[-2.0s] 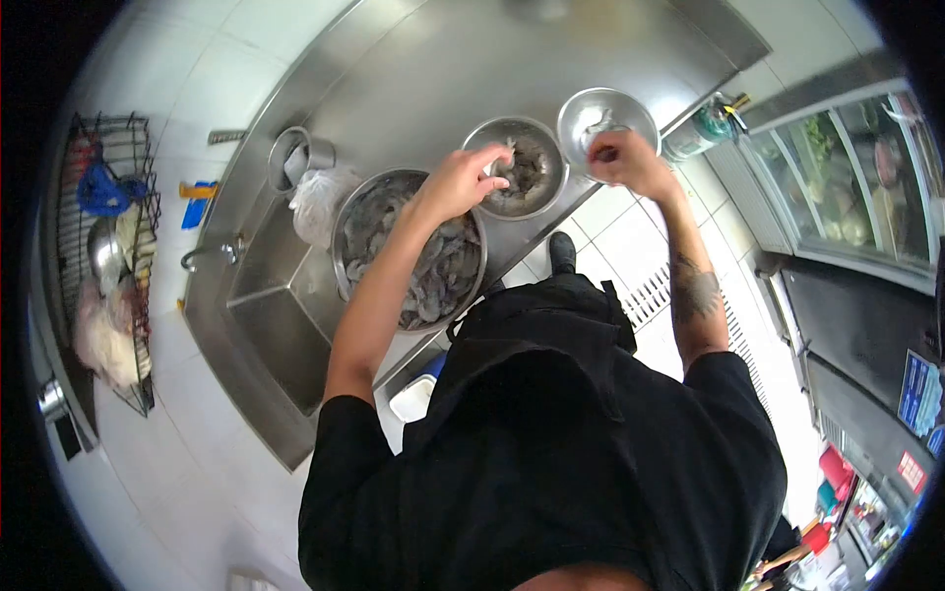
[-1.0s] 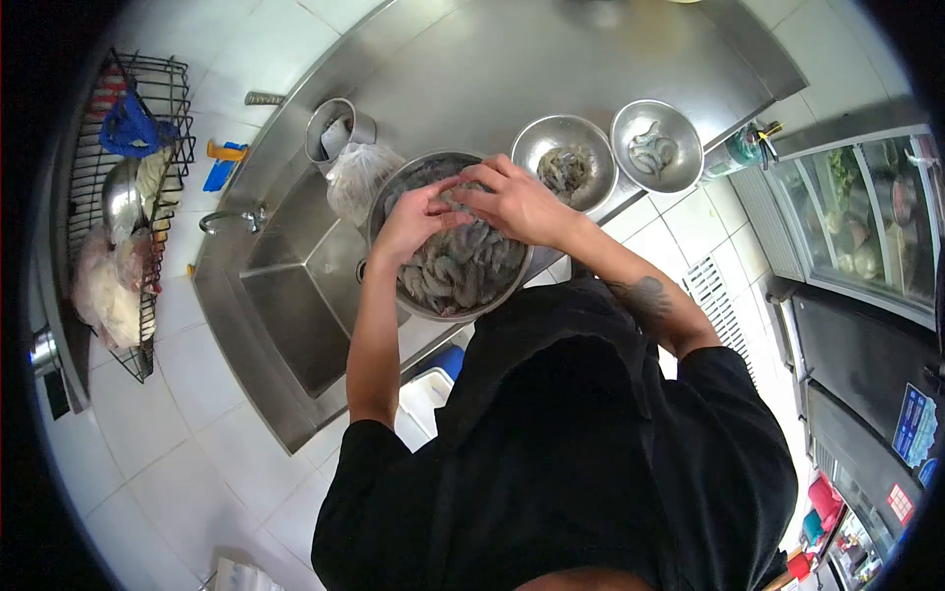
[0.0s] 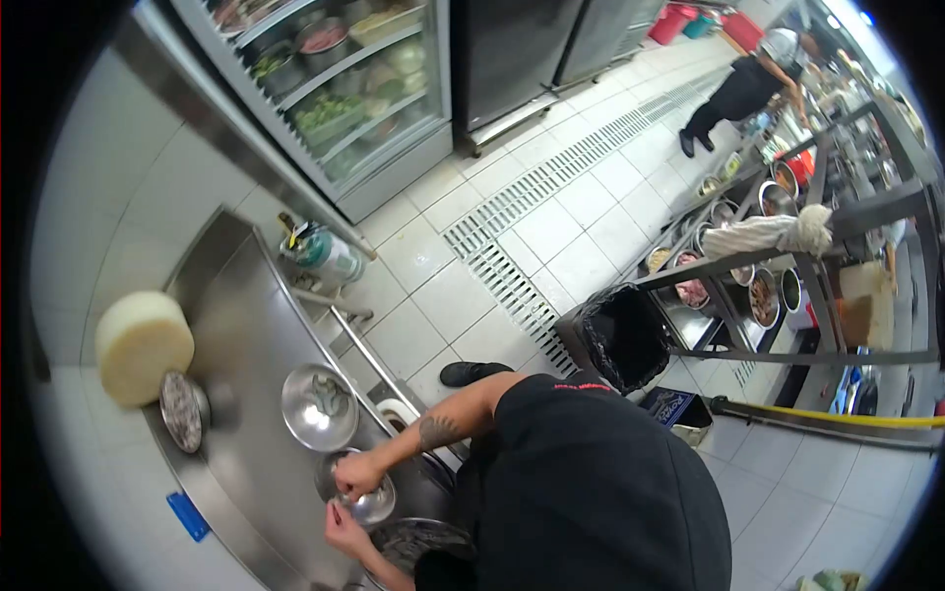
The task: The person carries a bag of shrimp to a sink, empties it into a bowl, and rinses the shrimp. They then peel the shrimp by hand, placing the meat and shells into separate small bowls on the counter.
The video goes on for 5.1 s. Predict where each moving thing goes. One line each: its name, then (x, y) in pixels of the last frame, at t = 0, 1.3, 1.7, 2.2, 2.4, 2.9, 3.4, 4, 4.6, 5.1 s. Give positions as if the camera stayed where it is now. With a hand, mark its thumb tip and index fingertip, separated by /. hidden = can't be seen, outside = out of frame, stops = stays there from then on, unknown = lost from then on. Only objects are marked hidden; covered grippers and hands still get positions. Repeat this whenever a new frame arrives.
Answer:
raw grey shrimp: (340, 495) (343, 494) (353, 520) (349, 505) (351, 502) (327, 449) hidden hidden hidden hidden
raw grey shrimp: hidden hidden hidden hidden hidden hidden (390, 554) outside (410, 577) (391, 579)
left hand: (336, 500)/(331, 497) (345, 526)/(343, 524) (350, 522)/(342, 523) (357, 515)/(353, 517) (355, 510)/(352, 514) (348, 503)/(338, 502) (395, 553)/(382, 558) outside (404, 581)/(397, 579) (393, 578)/(383, 580)
right hand: (357, 495)/(355, 488) (342, 489)/(342, 485) (342, 516)/(347, 515) (342, 504)/(348, 503) (342, 499)/(346, 498) (321, 454)/(323, 453) (340, 499)/(335, 493) (415, 584)/outside (411, 573)/(409, 563) (366, 535)/(357, 521)

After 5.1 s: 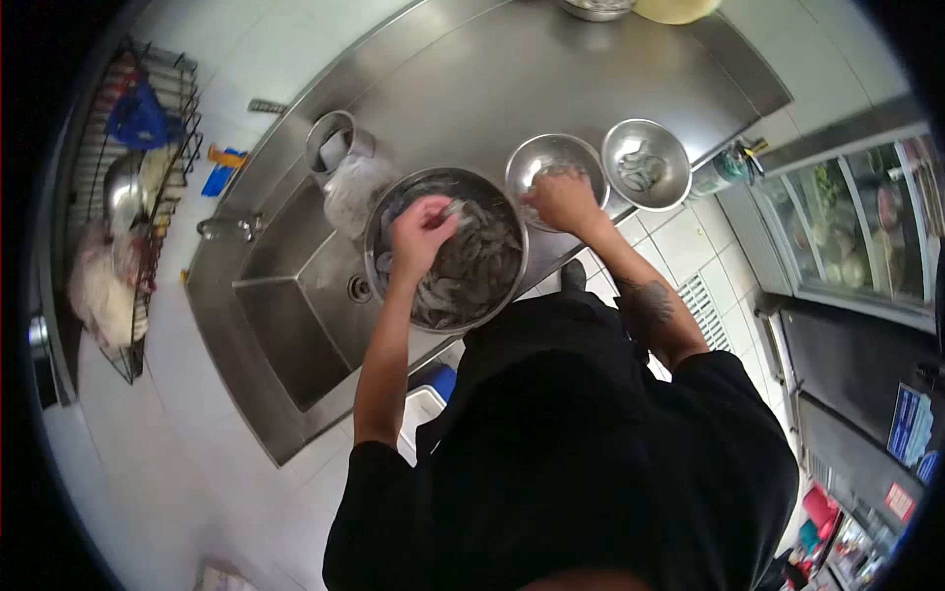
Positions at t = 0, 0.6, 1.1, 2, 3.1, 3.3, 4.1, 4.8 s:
raw grey shrimp: (452, 211) (537, 179) (545, 192) (550, 192) (594, 183) (595, 177) (591, 180) (651, 166)
left hand: (455, 215)/(449, 201) (538, 181)/(533, 171) (529, 187)/(528, 183) (549, 192)/(549, 180) (587, 195)/(585, 187) (584, 196)/(586, 187) (585, 192)/(583, 184) (569, 181)/(577, 162)
right hand: (522, 192)/(535, 184) (549, 188)/(549, 176) (563, 194)/(570, 199) (558, 172)/(557, 181) (594, 183)/(596, 189) (598, 175)/(600, 181) (590, 174)/(594, 180) (650, 169)/(651, 173)

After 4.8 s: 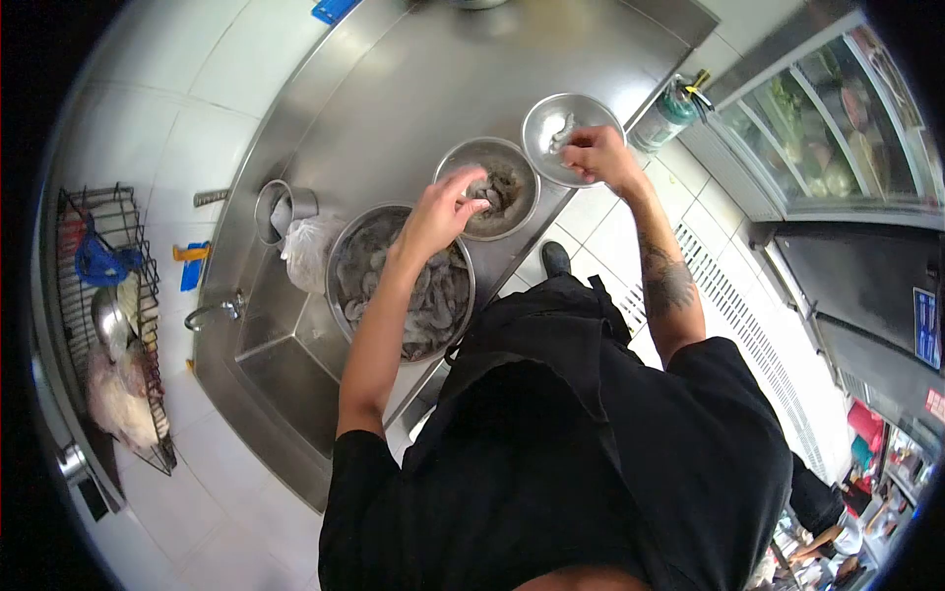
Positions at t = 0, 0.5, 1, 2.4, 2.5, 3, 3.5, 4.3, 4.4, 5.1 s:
raw grey shrimp: hidden hidden (331, 283) (452, 193) (468, 185) (478, 189) (472, 193) (464, 202) (492, 195) (476, 200)
left hand: (479, 194)/(480, 173) (352, 252)/(353, 247) (339, 330)/(337, 328) (447, 181)/(443, 177) (462, 178)/(454, 170) (467, 190)/(471, 195) (459, 208)/(458, 202) (435, 209)/(440, 205) (431, 209)/(436, 204) (476, 205)/(463, 195)
right hand: (564, 151)/(569, 153) (250, 229)/(246, 220) (351, 283)/(347, 279) (452, 193)/(456, 194) (467, 189)/(472, 191) (487, 191)/(474, 181) (474, 195)/(486, 194) (474, 190)/(484, 203) (490, 177)/(495, 191) (469, 177)/(474, 188)

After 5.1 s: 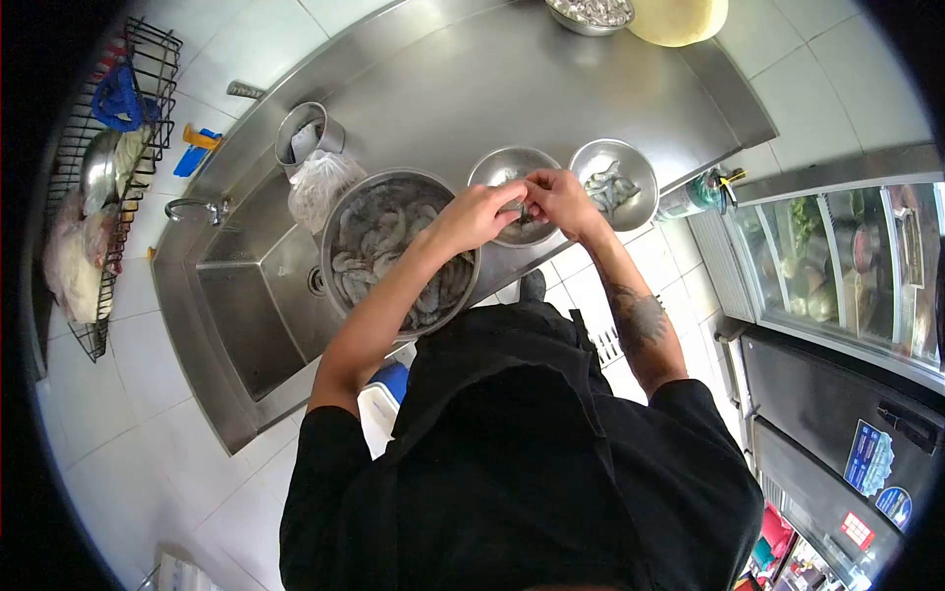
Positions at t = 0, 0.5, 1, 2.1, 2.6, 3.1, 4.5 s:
raw grey shrimp: (523, 205) (537, 201) (552, 206) (614, 189) hidden hidden hidden
raw grey shrimp: hidden hidden hidden hidden (395, 252) (372, 253) (501, 204)
left hand: (522, 210)/(516, 196) (525, 207)/(518, 201) (547, 210)/(542, 203) (492, 188)/(497, 156) (401, 270)/(396, 249) (380, 254)/(378, 239) (495, 202)/(498, 190)
right hand: (523, 182)/(522, 194) (545, 185)/(541, 195) (552, 197)/(551, 196) (621, 196)/(619, 179) (476, 227)/(472, 215) (390, 255)/(376, 236) (519, 210)/(519, 204)

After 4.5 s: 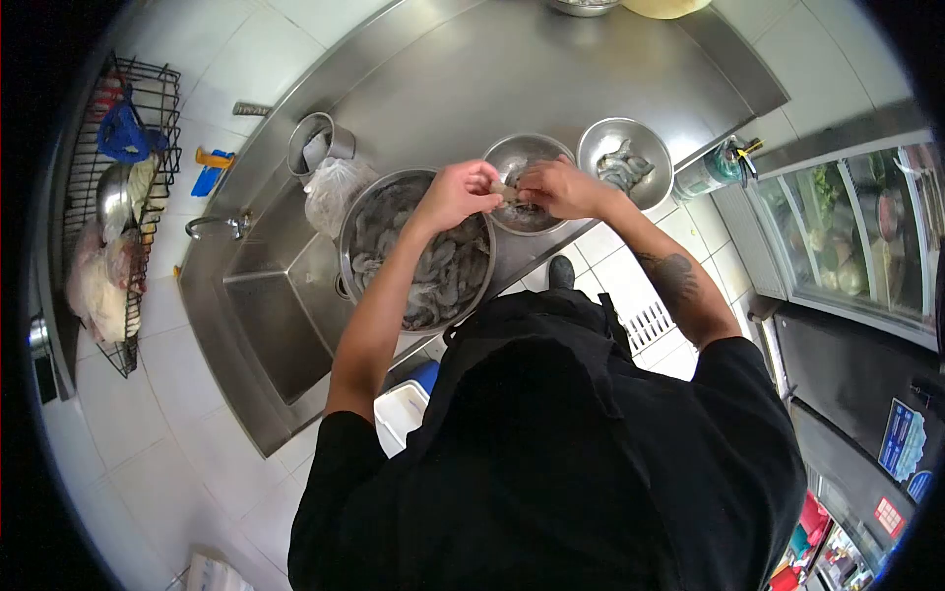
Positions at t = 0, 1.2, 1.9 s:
raw grey shrimp: (506, 192) (522, 191) (554, 186)
left hand: (500, 190)/(502, 178) (515, 195)/(517, 179) (544, 193)/(549, 186)
right hand: (525, 196)/(526, 190) (521, 167)/(520, 176) (552, 170)/(550, 170)

